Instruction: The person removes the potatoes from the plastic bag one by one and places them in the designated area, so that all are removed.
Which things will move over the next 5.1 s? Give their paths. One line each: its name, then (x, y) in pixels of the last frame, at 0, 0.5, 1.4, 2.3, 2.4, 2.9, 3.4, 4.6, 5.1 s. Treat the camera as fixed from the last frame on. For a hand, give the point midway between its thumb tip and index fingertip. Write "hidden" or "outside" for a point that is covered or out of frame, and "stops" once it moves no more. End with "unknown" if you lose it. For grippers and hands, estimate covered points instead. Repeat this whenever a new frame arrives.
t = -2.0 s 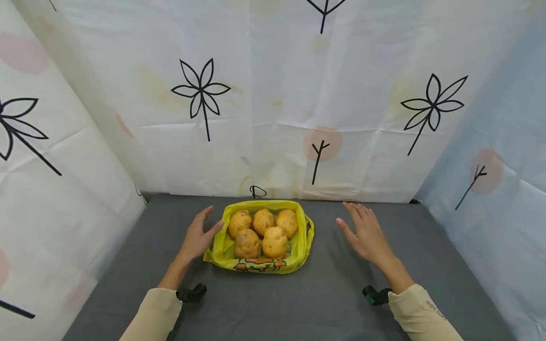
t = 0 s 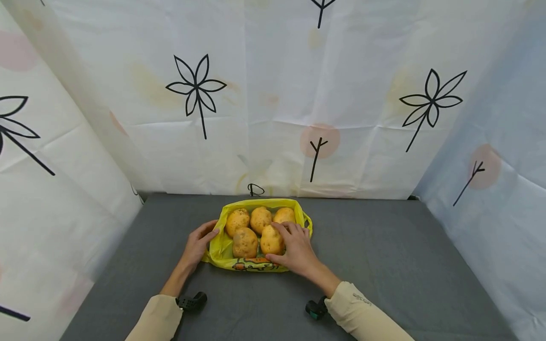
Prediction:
yellow potato: (272, 240) (272, 238) (316, 217) (330, 219) stops
right hand: (267, 241) (267, 239) (314, 214) (329, 214) (329, 214) (327, 213) (324, 210) (252, 233) (241, 239)

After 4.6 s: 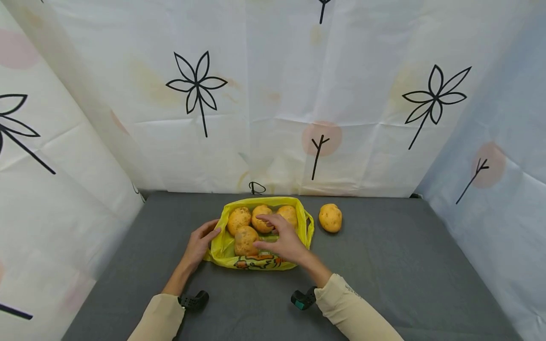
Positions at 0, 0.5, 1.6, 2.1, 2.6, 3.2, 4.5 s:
brownish potato: (247, 241) (246, 240) (252, 231) (275, 224) (305, 215) (336, 207) (354, 218)
right hand: (253, 231) (242, 238) (247, 231) (271, 224) (302, 214) (334, 204) (351, 212)

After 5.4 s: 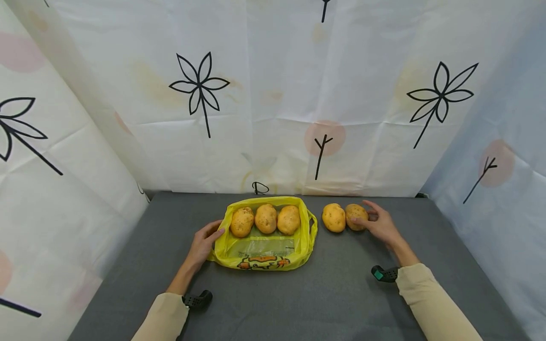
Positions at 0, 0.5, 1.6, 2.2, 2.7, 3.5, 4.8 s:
yellow potato: (288, 220) (288, 220) (288, 220) (288, 219) (288, 219) (291, 217) (354, 205)
right hand: (358, 210) (348, 204) (291, 211) (289, 214) (284, 217) (287, 215) (356, 202)

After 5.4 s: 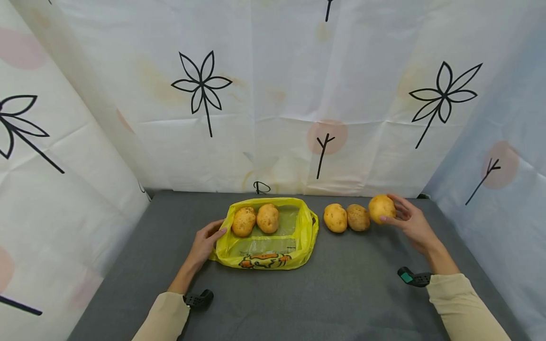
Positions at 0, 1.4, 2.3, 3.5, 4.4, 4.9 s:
right hand: (384, 204) (383, 214) (383, 207) (326, 204) (278, 206) (269, 211)

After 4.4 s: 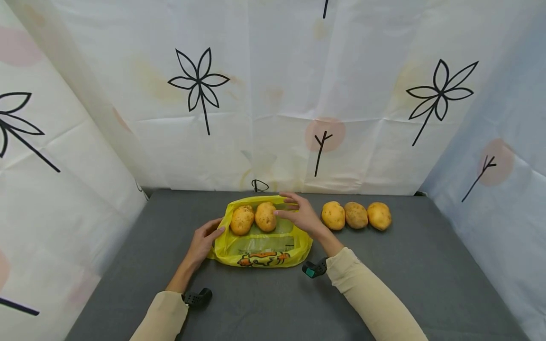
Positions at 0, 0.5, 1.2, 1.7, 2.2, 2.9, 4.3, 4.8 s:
yellow potato: (266, 217) (266, 217) (266, 217) (266, 217) (270, 214) (293, 208) (369, 201) (393, 204)
right hand: (276, 204) (267, 209) (263, 211) (262, 213) (268, 211) (291, 207) (371, 198) (397, 198)

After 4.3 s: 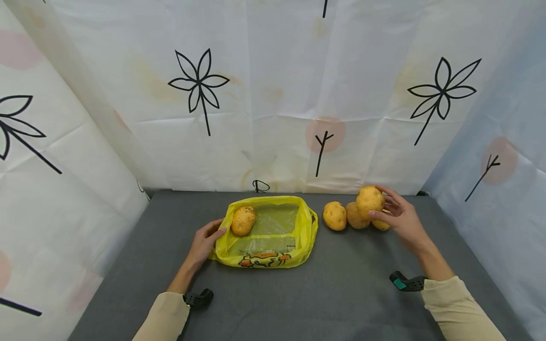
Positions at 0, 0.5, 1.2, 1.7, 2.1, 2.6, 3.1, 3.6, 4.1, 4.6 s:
yellow potato: (370, 202) (394, 204) (409, 215) (405, 216) stops
right hand: (373, 198) (398, 198) (412, 206) (408, 208) unknown

